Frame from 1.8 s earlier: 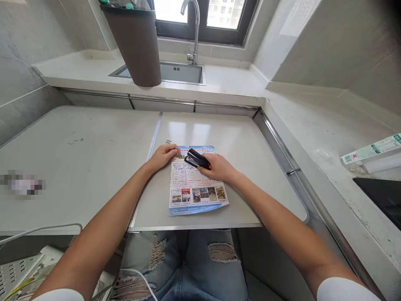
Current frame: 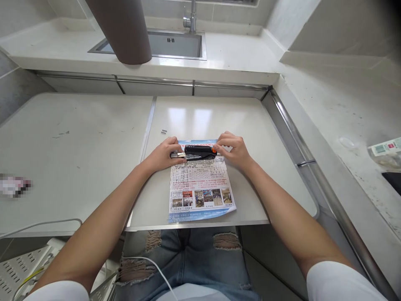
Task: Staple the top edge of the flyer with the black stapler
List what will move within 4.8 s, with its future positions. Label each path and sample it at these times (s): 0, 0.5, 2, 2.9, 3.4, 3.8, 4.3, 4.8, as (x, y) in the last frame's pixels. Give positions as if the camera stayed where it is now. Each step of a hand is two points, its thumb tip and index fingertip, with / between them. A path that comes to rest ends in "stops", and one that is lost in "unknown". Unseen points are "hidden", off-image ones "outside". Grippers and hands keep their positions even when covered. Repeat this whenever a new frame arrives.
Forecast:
black stapler: (200, 152) (203, 148) (213, 137) (200, 152) stops
small strip of staples: hidden hidden hidden (188, 164) (212, 140) (228, 124) (234, 130) (234, 129)
left hand: (186, 161)/(182, 156) (186, 150)/(182, 146) (178, 148)/(184, 144) (188, 168)/(189, 151) (185, 170)/(188, 158) (163, 132)/(163, 125) (164, 139)/(167, 140) (177, 141)/(180, 136)
right hand: (212, 148)/(216, 152) (204, 153)/(204, 148) (214, 143)/(214, 137) (196, 167)/(190, 162) (194, 170)/(186, 173) (228, 131)/(226, 128) (234, 133)/(232, 131) (204, 159)/(200, 147)

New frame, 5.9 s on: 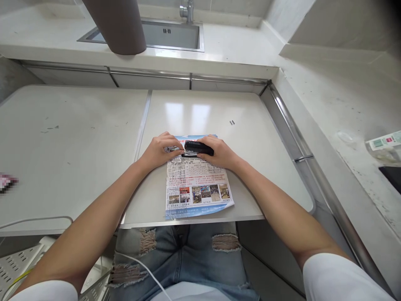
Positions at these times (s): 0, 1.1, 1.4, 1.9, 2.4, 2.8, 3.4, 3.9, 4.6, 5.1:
black stapler: (199, 149) (202, 148) (201, 147) (202, 147) (202, 147) (202, 147) (202, 148) (202, 148) (198, 157) (229, 125)
left hand: (184, 152)/(183, 151) (183, 153)/(182, 154) (183, 153)/(183, 154) (184, 156)/(187, 156) (184, 153)/(184, 152) (184, 152)/(185, 152) (184, 150)/(185, 150) (184, 152)/(185, 152) (187, 159)/(186, 150) (182, 149)/(183, 142)
right hand: (199, 155)/(194, 145) (199, 154)/(197, 144) (200, 154)/(198, 145) (199, 154)/(198, 145) (200, 154)/(197, 144) (200, 154)/(197, 145) (200, 154)/(198, 144) (201, 153)/(198, 144) (195, 164)/(193, 154) (223, 129)/(227, 123)

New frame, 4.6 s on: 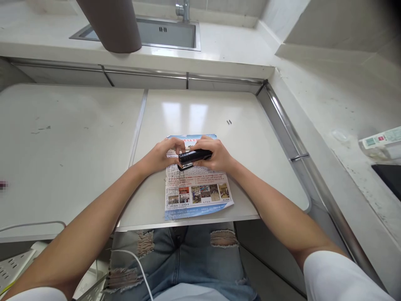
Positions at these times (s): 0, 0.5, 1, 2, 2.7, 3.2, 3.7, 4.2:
black stapler: (195, 157) (226, 125) (228, 129) (221, 135) stops
colorful printed flyer: (197, 176) (197, 176) (190, 168) (188, 170) stops
left hand: (183, 159)/(182, 150) (178, 149)/(180, 141) (169, 142)/(173, 132) stops
right hand: (191, 164)/(190, 154) (220, 129)/(224, 122) (228, 135)/(226, 128) (216, 128)/(219, 139) (217, 130)/(219, 142) (217, 131)/(218, 142) (215, 133)/(215, 137) (219, 127)/(216, 134)

